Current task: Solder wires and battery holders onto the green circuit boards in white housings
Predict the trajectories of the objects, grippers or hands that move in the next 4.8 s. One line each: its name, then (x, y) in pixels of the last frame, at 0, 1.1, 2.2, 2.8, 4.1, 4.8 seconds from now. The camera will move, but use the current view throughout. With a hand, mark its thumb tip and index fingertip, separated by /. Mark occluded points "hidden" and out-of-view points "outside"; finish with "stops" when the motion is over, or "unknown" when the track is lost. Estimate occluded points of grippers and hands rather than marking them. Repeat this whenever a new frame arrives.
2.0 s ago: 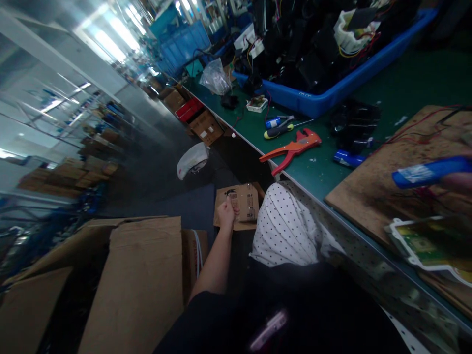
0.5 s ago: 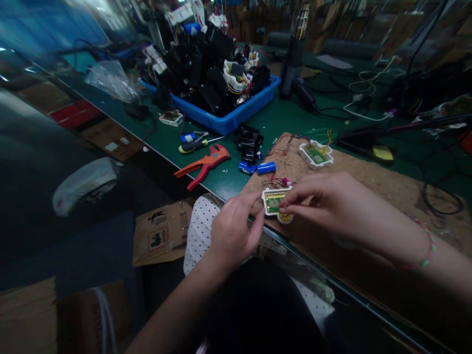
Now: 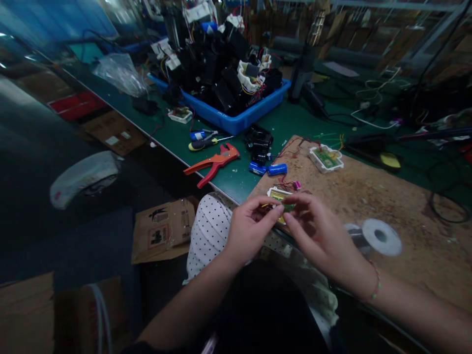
left hand: (282, 207)/(282, 206) (171, 197)/(152, 191) (275, 211)/(279, 206) (274, 215)/(278, 205) (277, 208)/(273, 217) (285, 215)/(287, 206)
right hand: (286, 219)/(285, 198) (278, 209)/(275, 208) (280, 214)/(276, 209) (280, 216)/(276, 210) (280, 221)/(273, 217) (286, 215)/(283, 213)

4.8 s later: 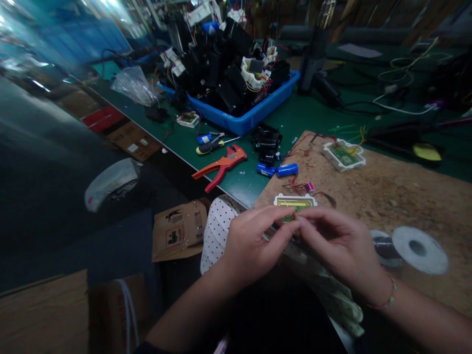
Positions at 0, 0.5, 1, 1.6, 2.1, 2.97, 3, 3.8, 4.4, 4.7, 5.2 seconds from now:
orange and red wire stripper: (226, 161) (226, 161) (225, 162) (246, 234) (246, 248) (249, 251) (249, 251) (249, 237) (250, 239) (251, 239) (260, 243)
left hand: (296, 224)/(298, 214) (250, 191)/(242, 168) (217, 183)/(210, 165) (240, 280)/(263, 261) (236, 289)/(263, 282) (241, 286)/(257, 286) (242, 287)/(257, 287) (249, 294)/(266, 274) (251, 322)/(270, 262) (251, 321)/(269, 266) (253, 313)/(280, 267)
right hand: (297, 223)/(294, 220) (294, 222)/(292, 219) (293, 228)/(290, 223) (296, 228)/(291, 225) (293, 237)/(285, 228) (296, 239)/(281, 226) (296, 239)/(280, 226) (290, 219)/(291, 226) (294, 216)/(295, 218) (294, 217)/(295, 220) (292, 219)/(292, 219)

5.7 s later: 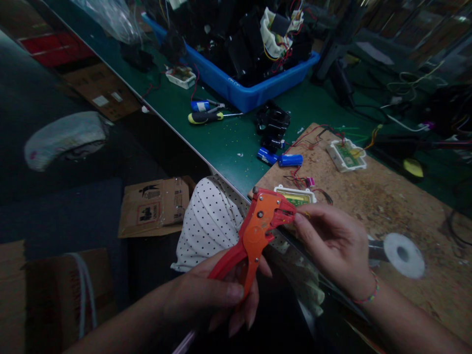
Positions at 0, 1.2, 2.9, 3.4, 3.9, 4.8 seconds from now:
orange and red wire stripper: (253, 240) (198, 184) (231, 136) stops
green circuit board in white housing: (296, 200) (293, 204) (315, 166) stops
green circuit board in white housing: (181, 76) (181, 76) (177, 72) outside outside (300, 202)
blue cylindrical battery: (200, 105) (200, 105) (200, 105) (150, 71) (205, 114) (279, 166)
left hand: (242, 291)/(268, 273) (217, 217)/(214, 199) (175, 69)/(164, 61) outside unknown
right hand: (296, 219)/(293, 217) (278, 227)/(320, 175) unknown

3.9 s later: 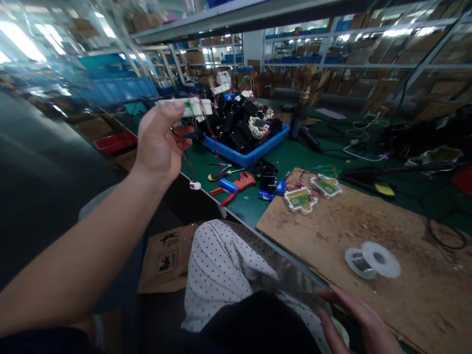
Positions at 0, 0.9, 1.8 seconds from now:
green circuit board in white housing: (188, 108) (289, 225) (289, 232)
blue cylindrical battery: (228, 186) (272, 203) (270, 206)
left hand: (178, 101)/(182, 106) (297, 251)/(280, 208) (297, 257)/(283, 218)
right hand: (324, 315)/(329, 289) (312, 268)/(313, 251) (296, 234)/(294, 228)

